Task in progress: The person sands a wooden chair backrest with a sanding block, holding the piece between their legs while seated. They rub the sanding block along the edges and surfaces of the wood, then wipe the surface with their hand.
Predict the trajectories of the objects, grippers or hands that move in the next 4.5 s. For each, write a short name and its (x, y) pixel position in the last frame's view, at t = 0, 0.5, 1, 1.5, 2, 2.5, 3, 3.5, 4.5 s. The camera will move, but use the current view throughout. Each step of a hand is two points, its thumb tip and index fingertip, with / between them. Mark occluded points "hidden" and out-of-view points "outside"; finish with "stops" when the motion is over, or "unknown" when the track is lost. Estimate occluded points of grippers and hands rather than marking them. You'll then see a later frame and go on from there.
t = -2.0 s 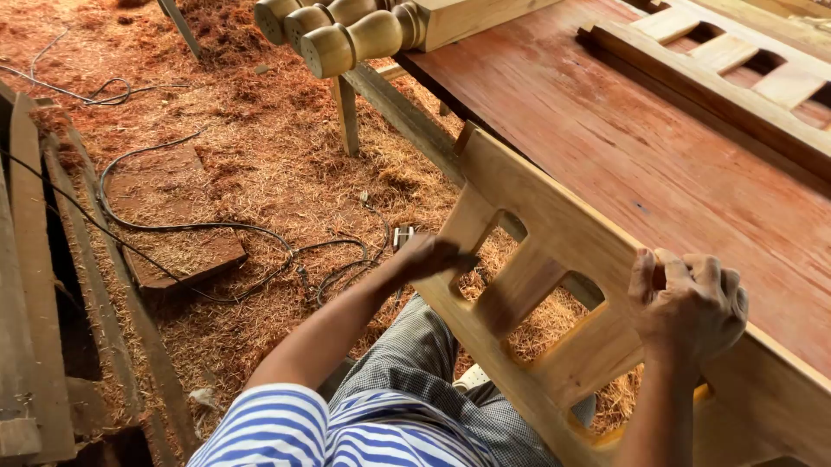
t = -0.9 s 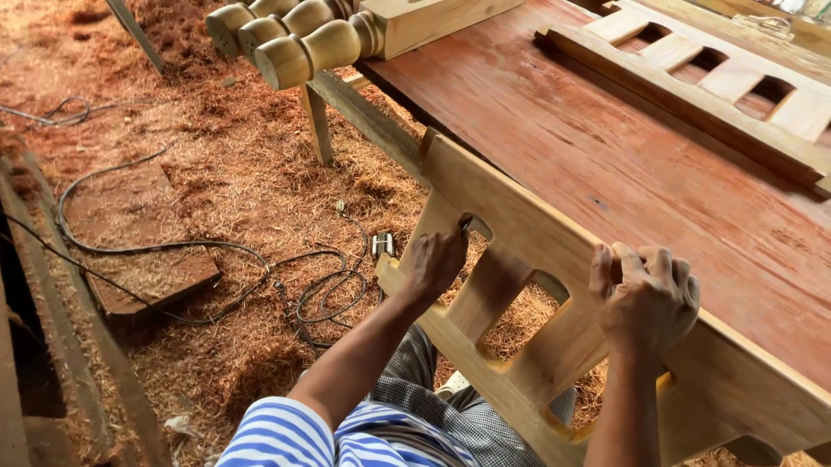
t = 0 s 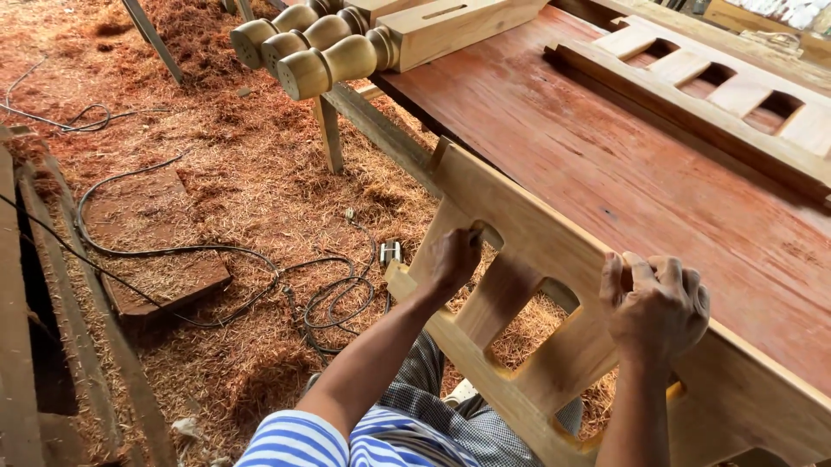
slatted wooden chair backrest: (575, 318) (564, 316) (558, 312) (557, 314) (556, 318) (556, 320) (563, 315) (551, 308) (559, 308)
dark sanding block: (475, 236) (436, 299) (354, 302) (354, 313) (355, 320) (349, 320) (345, 320) (345, 321) (364, 310)
left hand: (476, 236)/(473, 251) (441, 295)/(434, 307) (362, 305)/(357, 311) (363, 315)/(358, 320) (360, 321)/(360, 320) (355, 321)/(352, 323) (351, 324)/(348, 327) (354, 322)/(353, 323) (365, 313)/(374, 308)
right hand: (618, 258)/(629, 265) (595, 274)/(597, 267) (440, 239)/(480, 228) (425, 270)/(452, 264) (430, 250)/(471, 242) (411, 305)/(444, 284) (443, 330)/(467, 302) (473, 297)/(482, 249) (427, 348)/(435, 327)

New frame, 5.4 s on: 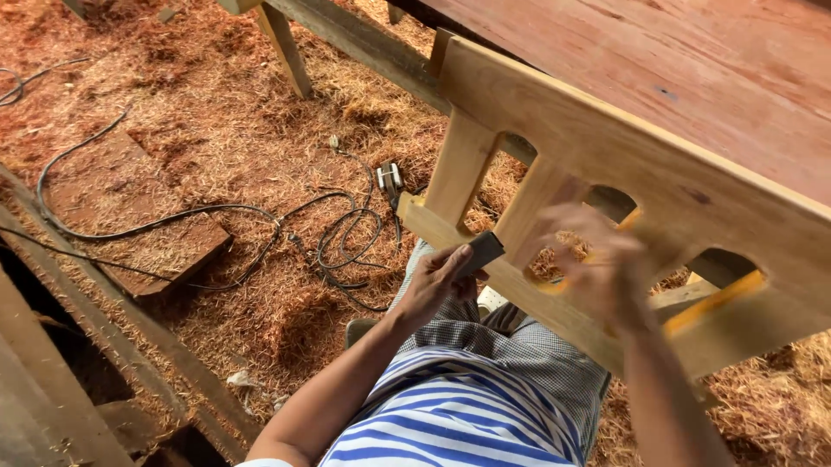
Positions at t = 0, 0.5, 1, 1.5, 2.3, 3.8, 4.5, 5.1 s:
slatted wooden chair backrest: (608, 227) (596, 225) (596, 238) (585, 236) (598, 239) (580, 213) (566, 215) (577, 214)
dark sanding block: (476, 254) (487, 265) (505, 211) (500, 205) (498, 202) (519, 259) (532, 250) (515, 264)
left hand: (466, 251)/(485, 254) (481, 276)/(491, 270) (500, 215)/(513, 201) (493, 206)/(507, 201) (490, 204)/(499, 202) (520, 272)/(522, 248) (537, 247)/(537, 229) (522, 255)/(533, 246)
right hand: (546, 241)/(549, 231) (761, 227)/(803, 216) (718, 232)/(783, 215) (708, 226)/(768, 206) (706, 205)/(761, 203) (674, 173)/(729, 159) (658, 172)/(715, 159) (665, 171)/(724, 160)

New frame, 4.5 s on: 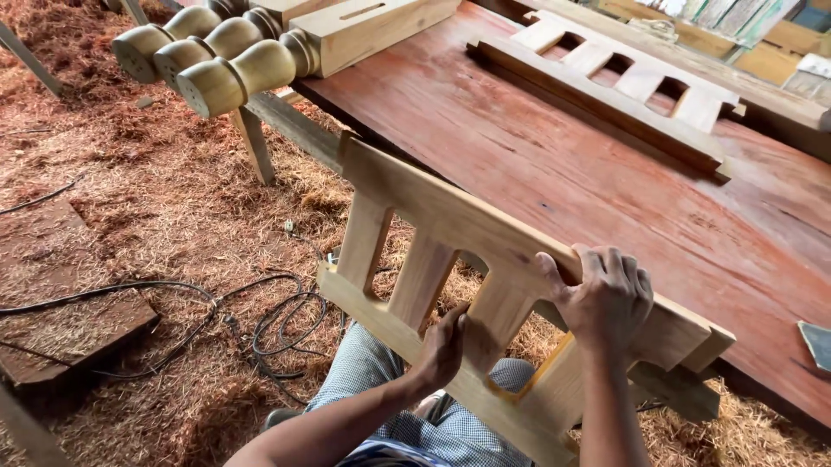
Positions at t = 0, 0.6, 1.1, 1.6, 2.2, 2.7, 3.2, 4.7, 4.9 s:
slatted wooden chair backrest: (478, 288) (485, 287) (487, 290) (492, 298) (497, 306) stops
dark sanding block: (460, 320) (448, 334) (451, 328) (463, 298) (444, 347) (450, 324) (447, 346) (459, 304) (438, 348)
left hand: (462, 317)/(466, 302) (453, 325)/(465, 318) (455, 316)/(468, 319) (460, 290)/(469, 286) (449, 339)/(455, 334) (454, 313)/(461, 312) (459, 334)/(460, 339) (460, 299)/(467, 294) (446, 336)/(448, 334)
right hand: (541, 257)/(582, 250) (545, 256)/(587, 250) (549, 260)/(592, 253) (551, 270)/(595, 265) (549, 271)/(586, 266) stops

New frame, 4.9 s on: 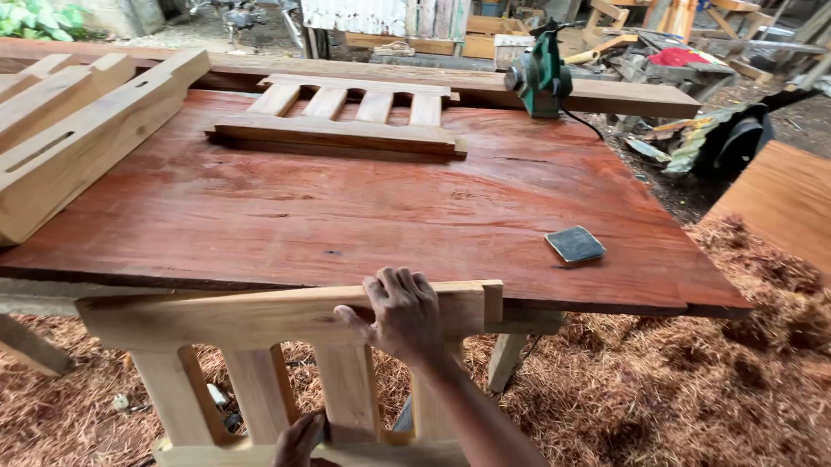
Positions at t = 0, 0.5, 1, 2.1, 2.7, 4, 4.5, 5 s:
slatted wooden chair backrest: (312, 375) (309, 373) (309, 362) (290, 360) (301, 357) (312, 374) (312, 369) (310, 367)
dark sanding block: (319, 427) (315, 412) (314, 382) (304, 356) (311, 357) (330, 439) (331, 434) (330, 426)
left hand: (320, 410)/(324, 405) (312, 396)/(327, 397) (302, 367)/(319, 357) (290, 355)/(310, 340) (308, 359)/(313, 335) (326, 416)/(326, 393) (338, 418)/(321, 387) (331, 404)/(316, 380)
right hand: (337, 313)/(373, 286) (336, 311)/(368, 282) (337, 313)/(371, 283) (338, 301)/(365, 276) (337, 297)/(369, 275) (339, 315)/(372, 287) stops

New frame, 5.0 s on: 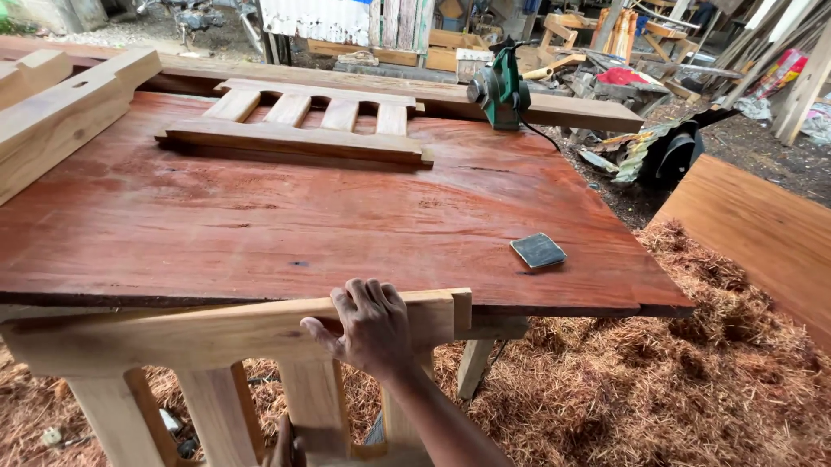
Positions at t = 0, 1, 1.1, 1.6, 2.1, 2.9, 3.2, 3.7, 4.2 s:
slatted wooden chair backrest: (275, 387) (254, 394) (254, 398) (253, 397) (256, 397) stops
dark sanding block: (296, 448) (300, 400) (301, 401) (273, 385) (284, 387) (293, 424) (291, 391) (290, 424) (297, 438)
left hand: (297, 424)/(281, 399) (322, 406)/(275, 389) (314, 408)/(268, 388) (282, 393)/(252, 350) (312, 401)/(263, 380) (303, 440)/(261, 410) (293, 400)/(261, 380) (294, 423)/(263, 408) (308, 441)/(266, 422)

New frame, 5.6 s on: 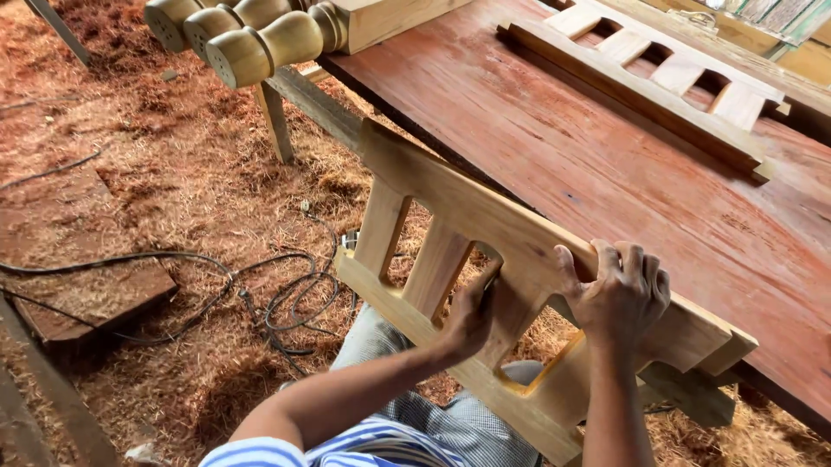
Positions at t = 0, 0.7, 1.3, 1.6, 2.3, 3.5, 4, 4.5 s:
dark sanding block: (491, 282) (465, 330) (468, 329) (492, 272) (469, 311) (460, 332) (465, 320) (487, 299)
left hand: (494, 277)/(503, 253) (469, 328)/(472, 311) (472, 325)/(475, 312) (485, 278)/(497, 263) (476, 313)/(482, 310) (471, 321)/(480, 323) (474, 316)/(484, 306) (489, 303)/(491, 275)

